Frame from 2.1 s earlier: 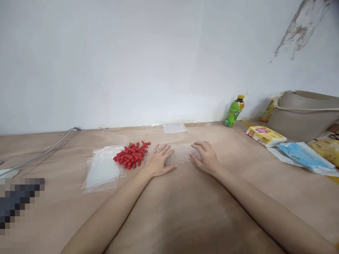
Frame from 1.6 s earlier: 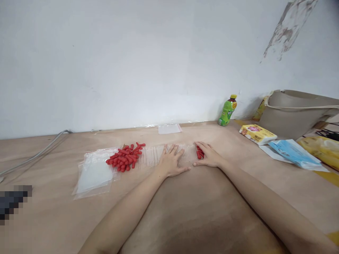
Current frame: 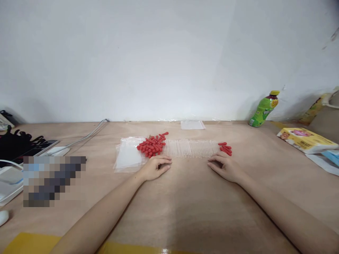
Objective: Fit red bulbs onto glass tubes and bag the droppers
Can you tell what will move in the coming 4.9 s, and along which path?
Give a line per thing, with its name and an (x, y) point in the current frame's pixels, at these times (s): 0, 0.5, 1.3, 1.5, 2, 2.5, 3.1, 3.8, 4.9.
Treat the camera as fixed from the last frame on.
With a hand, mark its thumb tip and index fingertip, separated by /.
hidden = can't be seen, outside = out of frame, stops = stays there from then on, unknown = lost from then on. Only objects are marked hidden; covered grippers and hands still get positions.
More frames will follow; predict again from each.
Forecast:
red rubber bulb: (222, 144) (222, 144) (222, 144) (222, 144) (222, 144) (222, 144) (222, 144) (202, 146) (195, 157)
clear glass tube: hidden hidden hidden hidden hidden hidden hidden (179, 152) (187, 157)
left hand: (170, 167)/(174, 163) (171, 167)/(175, 165) (181, 146)/(177, 145) (182, 146)/(178, 146) (180, 146)/(173, 146) (179, 146)/(172, 146) (180, 145)/(179, 146) (180, 155)/(183, 153) (183, 160)/(189, 156)
right hand: (210, 164)/(208, 162) (210, 163)/(208, 161) (212, 161)/(210, 161) (212, 162)/(210, 163) (212, 162)/(210, 162) (212, 161)/(210, 161) (224, 142)/(224, 141) (204, 147)/(202, 142) (192, 160)/(190, 160)

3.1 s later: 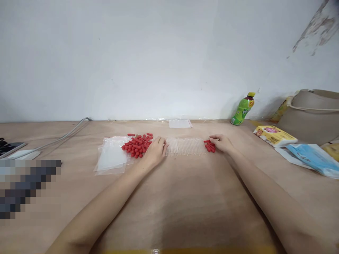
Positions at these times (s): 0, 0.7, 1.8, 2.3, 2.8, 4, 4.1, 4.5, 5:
red rubber bulb: (208, 142) (189, 144) (182, 156) (183, 158) (187, 154) (185, 155) (186, 154) stops
clear glass tube: hidden (166, 151) (174, 155) stops
left hand: (167, 144)/(166, 145) (167, 154)/(170, 152) (170, 159)/(176, 154) (171, 160)/(177, 156) (170, 158)/(172, 154) (172, 160)/(175, 158) stops
right hand: (209, 140)/(209, 139) (190, 145)/(188, 141) (178, 159)/(177, 159) (180, 160)/(178, 160) (185, 158)/(183, 156) (181, 159)/(181, 161) (182, 159)/(180, 155) (183, 158)/(182, 157) (184, 157)/(183, 153)

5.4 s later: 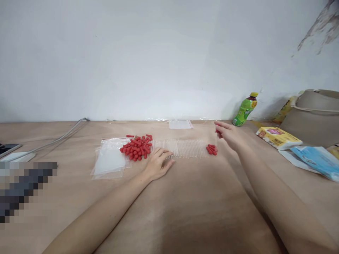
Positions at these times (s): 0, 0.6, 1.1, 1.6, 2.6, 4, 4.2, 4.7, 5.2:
red rubber bulb: (218, 131) (213, 141) (215, 140) (216, 140) stops
red rubber bulb: hidden hidden hidden (213, 141) (189, 155) (189, 161) (188, 164) (188, 167) (189, 161)
left hand: (173, 160)/(174, 154) (173, 161)/(173, 156) (172, 160)/(172, 155) (172, 161)/(173, 155) (167, 144)/(163, 145) (172, 164)/(181, 161) (171, 165)/(181, 162) (172, 167)/(181, 165) (173, 165)/(177, 161)
right hand: (214, 127)/(212, 124) (213, 138)/(215, 137) (210, 145)/(215, 149) (211, 140)/(215, 144) (190, 158)/(185, 152) (187, 164)/(185, 166) (188, 166)/(185, 167) (187, 169)/(184, 169) (187, 164)/(185, 164)

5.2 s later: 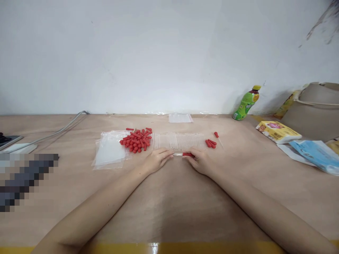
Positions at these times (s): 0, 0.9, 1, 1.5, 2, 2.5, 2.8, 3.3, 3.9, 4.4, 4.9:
red rubber bulb: (187, 154) (185, 156) (185, 156) (201, 136) (216, 128) (213, 135) stops
clear glass tube: (177, 155) (177, 157) (176, 157) (186, 141) hidden hidden hidden hidden hidden (218, 142) (218, 142)
red rubber bulb: hidden hidden hidden hidden hidden hidden hidden (209, 142) (206, 134) (192, 134) (182, 155)
left hand: (172, 157)/(175, 153) (174, 159)/(177, 156) (174, 159)/(177, 156) (172, 156)/(175, 143) (173, 158)/(177, 149) (173, 158)/(177, 150) (173, 157)/(177, 150) (166, 147)/(163, 146) (170, 137)/(163, 136) (168, 136)/(160, 136) (165, 155)/(167, 153)
right hand: (185, 156)/(183, 156) (182, 159)/(181, 159) (181, 159)/(181, 159) (194, 139)/(196, 133) (215, 131)/(215, 129) (214, 132)/(215, 131) (215, 132)/(215, 132) (209, 140)/(214, 145) (205, 134)/(209, 141) (193, 134)/(195, 138) (184, 157)/(179, 155)

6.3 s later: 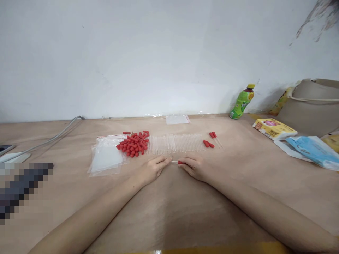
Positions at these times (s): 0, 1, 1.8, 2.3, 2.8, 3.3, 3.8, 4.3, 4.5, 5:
red rubber bulb: (181, 162) (181, 162) (183, 158) (183, 160) (182, 161) (193, 139) (212, 135) stops
clear glass tube: (174, 162) (173, 162) (173, 159) (173, 162) (173, 162) (180, 149) (218, 143) (219, 144) hidden hidden
left hand: (165, 164)/(174, 160) (168, 164)/(171, 161) (168, 162)/(172, 159) (169, 163)/(172, 162) (170, 163)/(172, 164) (168, 160)/(169, 148) (170, 162)/(172, 153) (170, 161)/(172, 153) (170, 161)/(171, 154) (166, 145)/(163, 145)
right hand: (182, 164)/(178, 164) (180, 164)/(178, 164) (180, 161)/(176, 157) (181, 163)/(179, 162) (180, 164)/(178, 162) (190, 140)/(189, 132) (214, 131)/(211, 126) (212, 132)/(215, 131) (210, 136)/(214, 139) (206, 143)/(213, 146)

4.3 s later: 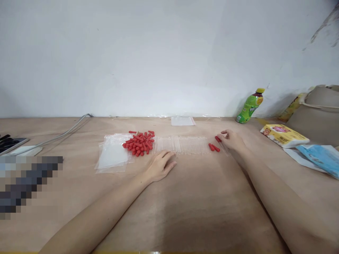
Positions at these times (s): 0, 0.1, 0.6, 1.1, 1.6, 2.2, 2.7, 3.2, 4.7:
red rubber bulb: (217, 149) (217, 149) (217, 149) (215, 149) (191, 145) (189, 159) (189, 160) (190, 163) (192, 162)
left hand: (175, 163)/(177, 155) (174, 162)/(176, 155) (171, 146)/(168, 145) (174, 141)/(169, 141) (171, 149)/(168, 150) (177, 162)/(177, 163) (177, 159)/(176, 161) (179, 162)/(179, 164) (178, 164)/(180, 164)
right hand: (218, 135)/(221, 134) (215, 140)/(219, 143) (211, 146)/(218, 150) (213, 145)/(217, 147) (193, 146)/(193, 148) (190, 161)/(185, 159) (189, 162)/(184, 161) (190, 164)/(186, 165) (188, 165)/(188, 166)

